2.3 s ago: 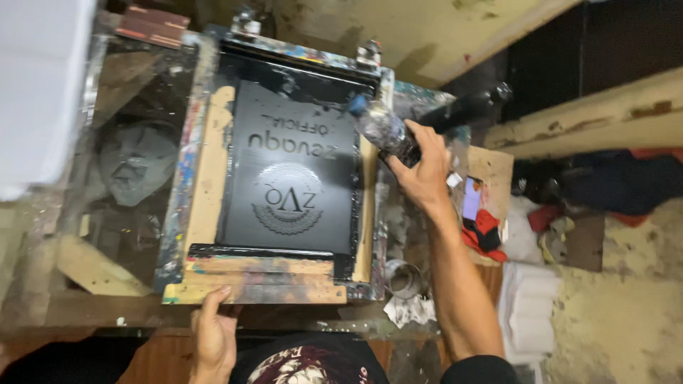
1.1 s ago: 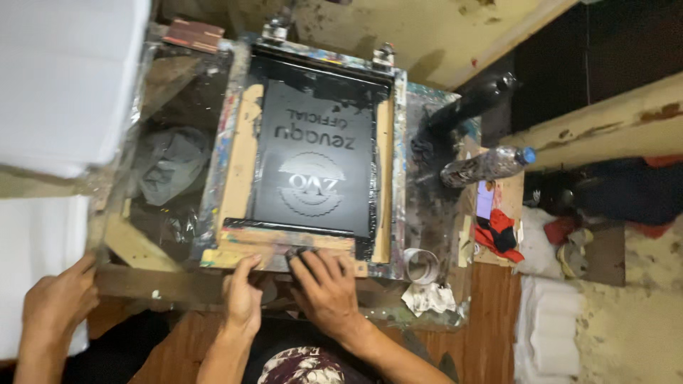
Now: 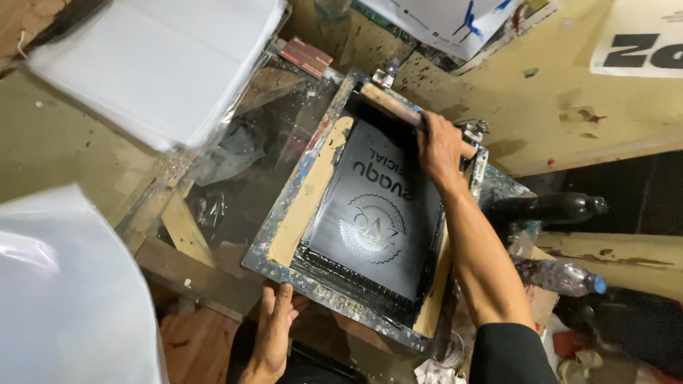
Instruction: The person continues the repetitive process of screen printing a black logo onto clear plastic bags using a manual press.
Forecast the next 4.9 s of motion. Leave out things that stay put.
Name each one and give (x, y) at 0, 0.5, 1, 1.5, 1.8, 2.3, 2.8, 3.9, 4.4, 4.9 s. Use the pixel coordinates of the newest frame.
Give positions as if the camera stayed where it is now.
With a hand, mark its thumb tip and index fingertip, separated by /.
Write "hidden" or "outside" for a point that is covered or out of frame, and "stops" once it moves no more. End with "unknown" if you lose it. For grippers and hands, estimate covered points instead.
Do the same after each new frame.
wooden squeegee: (416, 119) (434, 131) (415, 115) (429, 128) (429, 206) (408, 258) (436, 235) (510, 188) (526, 187) (543, 199)
paint-splattered screen printing frame: (368, 208) (370, 211) (370, 214) (367, 222) (373, 216) (382, 213) (404, 201) (451, 163) (453, 160) (457, 163)
left hand: (283, 293)/(267, 293) (291, 288)/(275, 284) (295, 287)/(260, 291) (301, 286)/(266, 287) (300, 290)/(267, 280) (283, 294)/(287, 271) outside/(327, 383) (322, 316)/(319, 296) (337, 300)/(328, 279) outside
right hand: (420, 138)/(423, 121) (446, 152)/(445, 135) (424, 135)/(424, 121) (437, 150)/(437, 135) (438, 246)/(441, 224) (399, 308)/(412, 287) (426, 307)/(445, 290) (492, 227)/(537, 209) (506, 235)/(544, 222) (503, 213)/(520, 213)

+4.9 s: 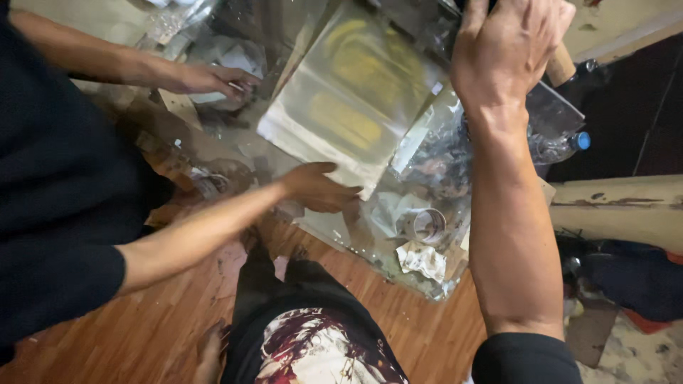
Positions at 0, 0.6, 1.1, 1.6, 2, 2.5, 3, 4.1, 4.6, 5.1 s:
wooden squeegee: (528, 27) (528, 39) (528, 23) outside outside outside outside (364, 134) (362, 123) (406, 21)
paint-splattered screen printing frame: (448, 27) (447, 34) (451, 17) (443, 7) (424, 24) (422, 28) (411, 26) (365, 46) (359, 36) (359, 36)
left hand: (263, 282)/(257, 283) (220, 304)/(224, 297) (382, 203)/(390, 196) (264, 214)/(255, 202) (301, 77)/(283, 63) (326, 45)/(330, 27) (323, 50)/(320, 32) (276, 177)/(255, 180) stops
right hand: outside outside (483, 0)/outside (479, 2)/outside (485, 2)/outside outside outside (369, 156)/(367, 127) (360, 138)/(360, 114) (403, 50)/(410, 9)

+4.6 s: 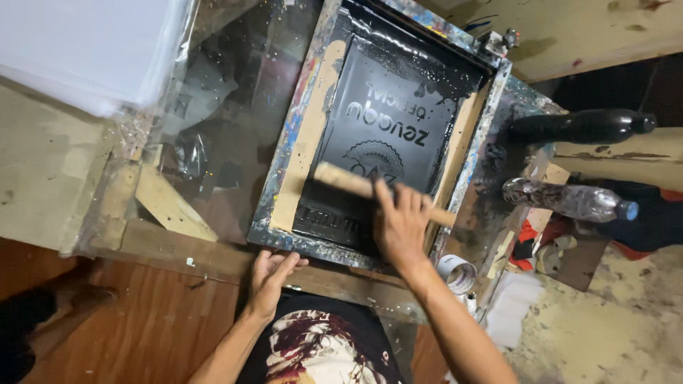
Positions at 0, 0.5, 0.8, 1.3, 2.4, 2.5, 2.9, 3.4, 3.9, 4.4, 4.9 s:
wooden squeegee: (384, 195) (427, 69) (461, 216) outside outside outside (668, 145) (480, 247) (439, 127) (424, 75) (385, 220)
paint-splattered screen printing frame: (386, 133) (386, 133) (411, 137) (494, 102) (505, 124) (485, 101) (488, 133) (426, 148) (385, 146) stops
clear plastic bag: (371, 189) (371, 189) (371, 189) (371, 189) (375, 179) (362, 176) (100, 134) (48, 152) stops
left hand: (296, 263)/(280, 269) (299, 274)/(285, 282) (337, 323)/(327, 274) (296, 245)/(269, 212) (296, 226)/(302, 207) (260, 214)/(271, 197) outside (146, 277)/(126, 261) (309, 272)/(292, 281) (308, 270)/(295, 280) (301, 254)/(294, 249)
right hand: (384, 212)/(382, 186) (425, 103)/(433, 56) (487, 234)/(503, 204) outside outside outside (657, 196)/outside (499, 279)/(525, 275) (441, 154)/(441, 123) (425, 106)/(423, 68) (384, 240)/(379, 214)

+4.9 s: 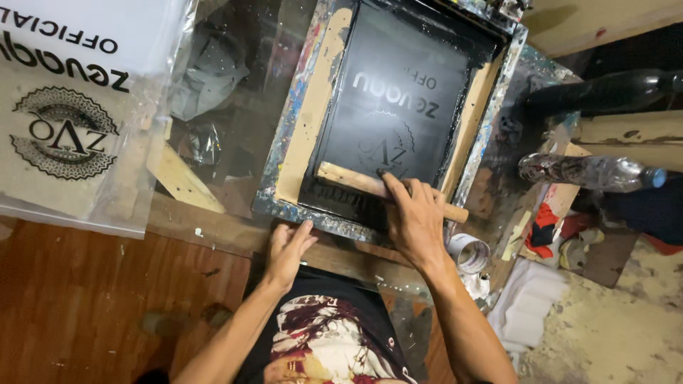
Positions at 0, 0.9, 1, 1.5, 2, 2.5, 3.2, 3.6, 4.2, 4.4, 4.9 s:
wooden squeegee: (392, 192) (430, 25) (428, 20) (481, 188) outside outside (487, 190) (452, 94) (423, 77) (394, 172) (392, 168)
paint-splattered screen printing frame: (397, 112) (397, 112) (397, 112) (424, 97) (490, 72) (478, 73) (422, 92) (391, 111) stops
clear plastic bag: (367, 175) (367, 175) (367, 175) (367, 175) (367, 175) (370, 165) (187, 143) (140, 189) (140, 189) hidden hidden
left hand: (309, 231)/(302, 227) (314, 236)/(320, 246) (314, 238)/(320, 246) (348, 272)/(346, 237) (303, 203)/(291, 187) (293, 195)/(293, 189) (241, 238)/(199, 203) (314, 251)/(299, 254) (313, 244)/(302, 251) (309, 238)/(302, 236) (312, 233)/(311, 236)
right hand: (391, 213)/(386, 185) (421, 63)/(433, 10) (423, 61)/(431, 12) (512, 217)/(538, 200) outside outside (525, 216)/(555, 211) (454, 115)/(459, 91) (421, 98)/(417, 69) (394, 189)/(389, 167) (388, 190)/(386, 157)

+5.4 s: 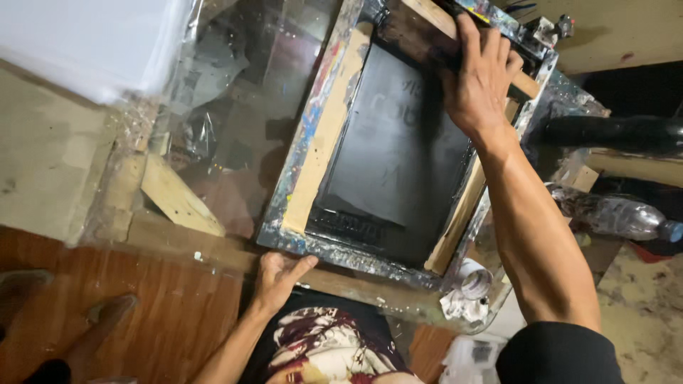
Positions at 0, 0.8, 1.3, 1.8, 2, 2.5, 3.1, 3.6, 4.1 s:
wooden squeegee: (464, 44) (613, 72) outside outside outside (544, 281) (402, 232) (414, 176) (461, 58)
paint-splattered screen printing frame: (406, 139) (473, 116) (526, 97) (515, 121) (506, 125) (459, 142) (409, 135) stops
clear plastic bag: hidden (376, 199) (384, 185) (390, 197) (342, 209) (124, 180) stops
left hand: (317, 264)/(287, 285) (312, 241)/(289, 205) (312, 229)/(312, 229) (313, 235)/(318, 216) (240, 241)/(235, 218) (62, 267)/outside (309, 260)/(301, 252) (304, 263)/(289, 267) (309, 268)/(298, 276)

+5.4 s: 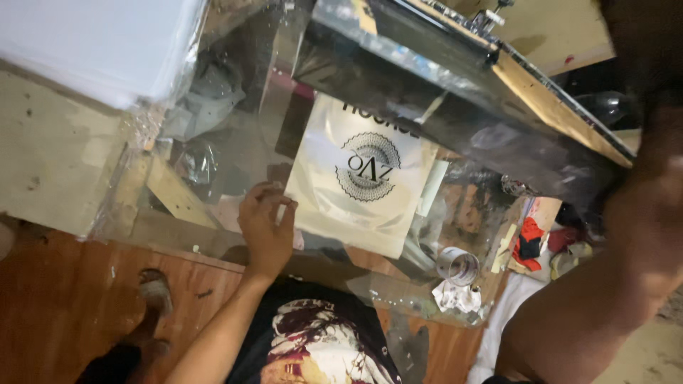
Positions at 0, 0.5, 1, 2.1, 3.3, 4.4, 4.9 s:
wooden squeegee: (651, 53) (635, 58) (622, 61) (421, 44) (390, 135) (605, 75) hidden
paint-splattered screen printing frame: (459, 75) (453, 78) (447, 80) (378, 123) (378, 123) (450, 97) hidden
clear plastic bag: (363, 169) (363, 167) (213, 157) (77, 285) hidden hidden hidden
left hand: (293, 205)/(295, 210) (306, 205)/(300, 208) (109, 199)/(88, 195) (313, 259)/(292, 264) (312, 249)/(309, 250) (306, 220)/(280, 185) (295, 203)/(296, 200)

